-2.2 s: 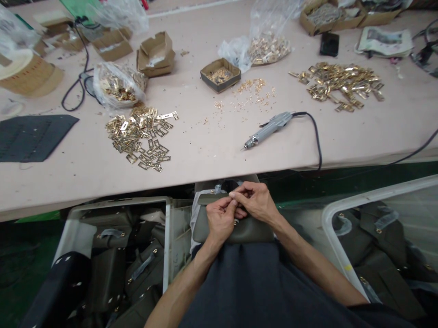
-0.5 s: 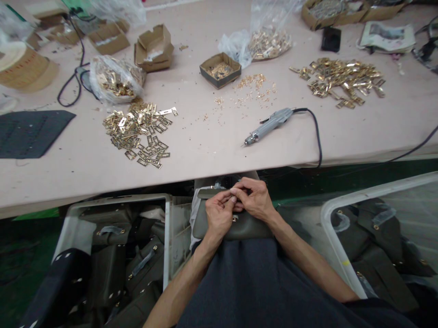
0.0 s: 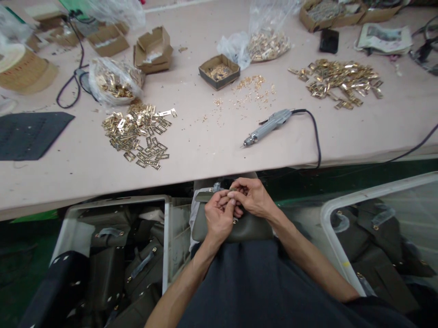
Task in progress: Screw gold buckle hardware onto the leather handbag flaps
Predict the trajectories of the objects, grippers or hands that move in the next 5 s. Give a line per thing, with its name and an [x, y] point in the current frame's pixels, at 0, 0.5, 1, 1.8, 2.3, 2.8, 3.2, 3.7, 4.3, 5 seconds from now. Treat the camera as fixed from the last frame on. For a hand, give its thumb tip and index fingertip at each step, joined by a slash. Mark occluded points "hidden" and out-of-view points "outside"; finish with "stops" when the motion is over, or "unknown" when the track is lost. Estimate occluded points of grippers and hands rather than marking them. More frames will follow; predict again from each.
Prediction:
olive green leather handbag: [235, 220] [233, 219] [233, 218] [215, 226] [204, 233] [210, 229] [215, 226] [225, 219] stops
gold buckle plate: [233, 198] [231, 194] [231, 194] [218, 199] hidden hidden hidden [226, 187] [229, 193] [227, 193]
gold slotted backing plate: hidden hidden hidden hidden hidden hidden [144, 160] [229, 182] [229, 189] [228, 190]
left hand: [237, 198]/[233, 193] [234, 195]/[233, 196] [236, 197]/[232, 196] [224, 198]/[225, 199] [217, 204]/[219, 202] unknown
right hand: [230, 194]/[232, 194] [228, 186]/[233, 193] [229, 188]/[232, 193] [212, 181]/[216, 182] [144, 169]/[147, 165] [148, 167]/[145, 163] [144, 163]/[143, 164] [228, 182]/[230, 180] [231, 186]/[232, 185] [230, 186]/[229, 186]

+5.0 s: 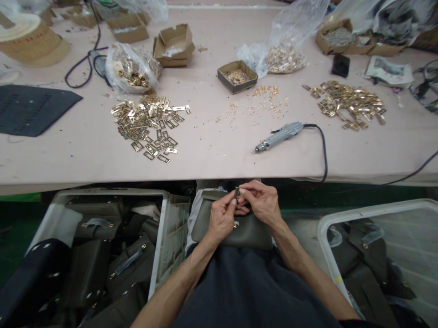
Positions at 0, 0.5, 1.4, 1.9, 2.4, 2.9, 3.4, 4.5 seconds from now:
grey corded electric screwdriver: [280, 137] [280, 137] [280, 137] [280, 137] [279, 136] [278, 134] [286, 130] [320, 128]
left hand: [240, 199]/[241, 189] [239, 198]/[240, 189] [241, 197]/[242, 199] [238, 197]/[240, 198] [239, 197]/[240, 201] [238, 199]/[241, 205] [237, 200]/[240, 206] [238, 194]/[240, 198]
right hand: [241, 190]/[240, 189] [245, 190]/[239, 188] [236, 191]/[236, 189] [236, 187]/[236, 192] [270, 134]/[286, 137] [275, 129]/[291, 128] [280, 125]/[286, 126] [330, 109]/[329, 119]

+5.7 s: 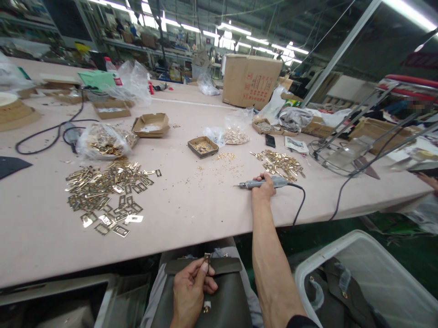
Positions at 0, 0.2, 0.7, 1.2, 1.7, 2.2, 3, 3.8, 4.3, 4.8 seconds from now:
olive green leather handbag: [205, 300] [205, 299] [206, 301] [204, 302] [205, 305] [203, 308] [202, 310] [200, 313] [199, 319] [201, 315]
grey corded electric screwdriver: [264, 183] [265, 184] [266, 186] [266, 186] [268, 187] [264, 210] [240, 242] [229, 257] [234, 258] [274, 193]
left hand: [209, 263]/[212, 265] [210, 263]/[212, 267] [210, 263]/[212, 265] [210, 264]/[212, 266] [210, 265]/[212, 266] [207, 262]/[211, 266] [208, 263]/[211, 264] [208, 267]/[213, 276] [210, 267]/[213, 273] [209, 268]/[211, 266]
right hand: [265, 173]/[267, 178] [265, 173]/[267, 178] [267, 174]/[269, 180] [268, 173]/[269, 180] [272, 174]/[272, 180] [259, 195]/[263, 198] [228, 228]/[233, 227] [207, 257]/[212, 250] [219, 251]/[223, 245] [274, 181]/[278, 186]

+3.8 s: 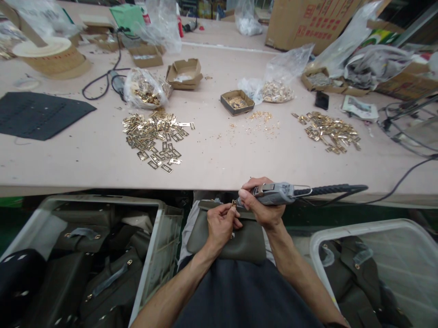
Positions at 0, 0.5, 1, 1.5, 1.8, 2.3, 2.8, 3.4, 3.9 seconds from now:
grey corded electric screwdriver: [266, 195] [273, 194] [315, 156] [310, 153] [309, 153] [308, 152] [308, 153] [308, 154] [314, 162]
left hand: [237, 206]/[239, 214] [238, 206]/[239, 212] [237, 207]/[237, 207] [237, 206]/[237, 205] [237, 206]/[237, 205] [238, 206]/[237, 206] [238, 206]/[237, 206] [238, 206]/[237, 206] [235, 203]/[237, 200]
right hand: [242, 194]/[247, 190] [256, 189]/[260, 186] [321, 143]/[325, 149] [313, 143]/[317, 147] [312, 143]/[317, 147] [311, 143]/[317, 147] [311, 143]/[317, 148] [311, 143]/[316, 149] [314, 150]/[317, 155]

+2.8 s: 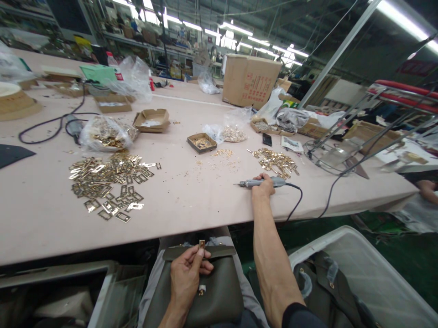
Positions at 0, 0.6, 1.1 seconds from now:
grey corded electric screwdriver: [263, 183] [263, 184] [264, 192]

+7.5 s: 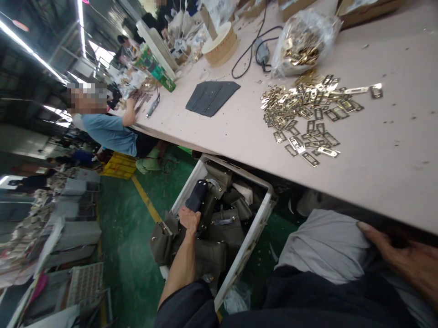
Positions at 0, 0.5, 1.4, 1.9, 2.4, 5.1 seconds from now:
black leather handbag: [195, 200] [237, 235] [365, 323] outside outside outside
left hand: [196, 214]/[188, 208] [214, 260]/[211, 253] unknown
right hand: [384, 238]/[365, 231] [399, 246]/[364, 244] unknown

